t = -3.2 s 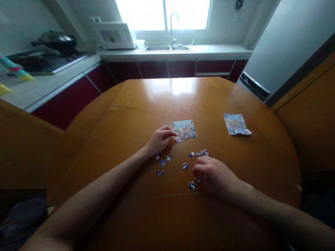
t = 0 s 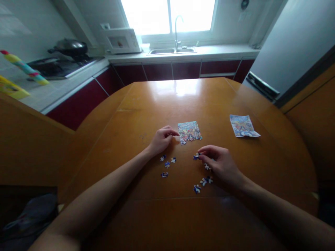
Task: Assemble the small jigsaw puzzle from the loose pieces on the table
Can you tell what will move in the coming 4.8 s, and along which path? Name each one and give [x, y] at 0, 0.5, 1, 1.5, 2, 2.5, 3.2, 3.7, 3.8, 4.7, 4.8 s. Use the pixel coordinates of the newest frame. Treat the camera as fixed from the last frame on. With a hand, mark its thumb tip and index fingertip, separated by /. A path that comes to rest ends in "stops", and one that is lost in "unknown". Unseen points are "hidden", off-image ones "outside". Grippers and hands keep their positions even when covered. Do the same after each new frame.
blue and white jigsaw piece: [197, 155] [199, 153] [200, 153] [202, 151] [198, 159] [196, 159] [201, 152] [194, 168] stops
left hand: [171, 135]/[178, 137] [171, 136]/[179, 137] [172, 136]/[179, 137] [177, 137]/[184, 138] [193, 165]/[198, 161] [193, 163]/[195, 161] [189, 152]/[190, 151] [171, 129]/[175, 131] [168, 127]/[173, 130] [166, 126]/[169, 128] [166, 126]/[169, 128]
right hand: [199, 156]/[198, 154] [200, 155]/[198, 151] [202, 153]/[199, 150] [202, 153]/[202, 146] [198, 163]/[199, 163] [198, 161]/[200, 160] [206, 155]/[206, 155] [197, 170]/[197, 175] [200, 167]/[199, 172] [213, 154]/[211, 155] [213, 157]/[210, 159]

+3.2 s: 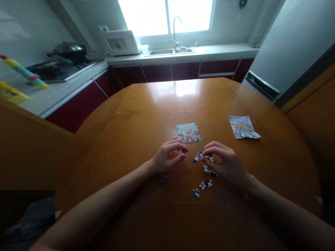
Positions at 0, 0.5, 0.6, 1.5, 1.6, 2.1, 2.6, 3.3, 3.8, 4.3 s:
blue and white jigsaw piece: [200, 155] [193, 171] stops
dark blue patterned jigsaw piece: [196, 192] [196, 192] [196, 192] [196, 192] [196, 192] [196, 192] [197, 179] [197, 164] stops
left hand: [188, 156]/[189, 154] [169, 132]/[173, 134] [167, 130]/[171, 132] [165, 128]/[168, 130] [165, 128]/[168, 130] [165, 128]/[168, 130] [165, 128]/[169, 131] [195, 169]/[195, 166] [197, 169]/[200, 167] [197, 169]/[198, 166]
right hand: [205, 158]/[204, 159] [196, 174]/[196, 179] [199, 171]/[198, 176] [212, 156]/[210, 158] [212, 160]/[210, 162] [199, 193]/[196, 195] [199, 179]/[199, 181] [198, 169]/[197, 166] [197, 169]/[197, 160] [199, 163]/[203, 162]

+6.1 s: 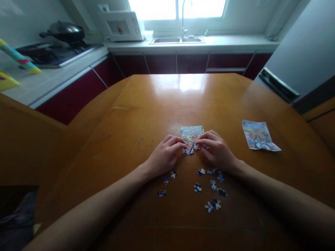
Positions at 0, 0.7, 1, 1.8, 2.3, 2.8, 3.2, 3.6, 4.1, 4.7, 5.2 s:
blue and white jigsaw piece: [210, 172] [210, 172] [210, 172] [210, 172] [209, 170] [193, 150] [194, 151] [194, 150] [198, 150] stops
left hand: [178, 151]/[189, 149] [181, 152]/[192, 154] [178, 150]/[192, 150] [172, 144]/[184, 138] [178, 147]/[188, 145] [179, 155]/[192, 153] [178, 156]/[192, 153] [177, 156]/[192, 152] [185, 159]/[196, 153] [185, 158]/[195, 154] [184, 151]/[194, 147]
right hand: [200, 146]/[194, 147] [206, 140]/[200, 144] [207, 140]/[200, 143] [208, 152]/[201, 154] [214, 170]/[214, 173] [199, 150]/[196, 154] [198, 149]/[197, 153] [198, 151]/[196, 156] [206, 147]/[199, 152] [206, 144]/[198, 150] [210, 137]/[202, 141]

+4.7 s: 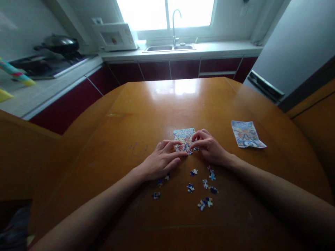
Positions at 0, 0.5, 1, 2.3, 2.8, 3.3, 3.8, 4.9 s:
blue and white jigsaw piece: [191, 188] [191, 188] [191, 188] [191, 188] [191, 189] [195, 168] [198, 149] [194, 151]
left hand: [179, 160]/[188, 155] [176, 153]/[186, 149] [170, 143]/[176, 142] [171, 143]/[177, 144] [171, 143]/[177, 143] [171, 144]/[177, 143] [173, 145]/[178, 146] [173, 146]/[178, 145]
right hand: [198, 146]/[190, 152] [201, 138]/[194, 143] [202, 136]/[197, 140] [193, 189]/[191, 191] [193, 190]/[191, 193] [194, 189]/[194, 194] [199, 148]/[197, 145] [196, 152]/[195, 153]

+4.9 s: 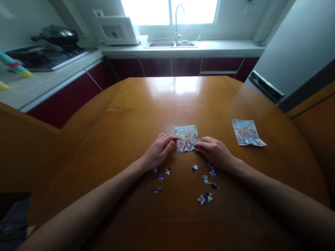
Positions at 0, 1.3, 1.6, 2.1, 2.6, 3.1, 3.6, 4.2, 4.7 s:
left hand: [174, 142]/[179, 141] [173, 142]/[179, 141] [171, 139]/[176, 139] [168, 139]/[173, 137] stops
right hand: [197, 148]/[195, 149] [205, 140]/[196, 144] [201, 146]/[194, 150] [203, 142]/[196, 144] [203, 143]/[195, 145] [202, 144]/[195, 149] [201, 145]/[194, 149] [202, 142]/[196, 144] [206, 136]/[201, 129]

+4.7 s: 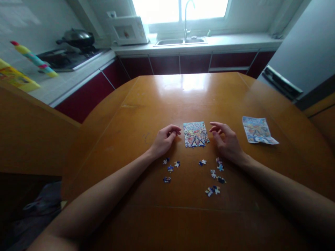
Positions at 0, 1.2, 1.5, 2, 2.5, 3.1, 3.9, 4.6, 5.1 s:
pale multicolored jigsaw piece: [214, 174] [214, 174] [214, 174] [213, 173] [213, 150] [208, 143] stops
right hand: [214, 132]/[209, 125] [218, 128]/[213, 127] [217, 133]/[213, 133] [216, 179]/[213, 177] [212, 149]/[214, 152] [208, 141]/[207, 143] [211, 144]/[206, 148] [213, 142]/[207, 146] [215, 140]/[209, 144]

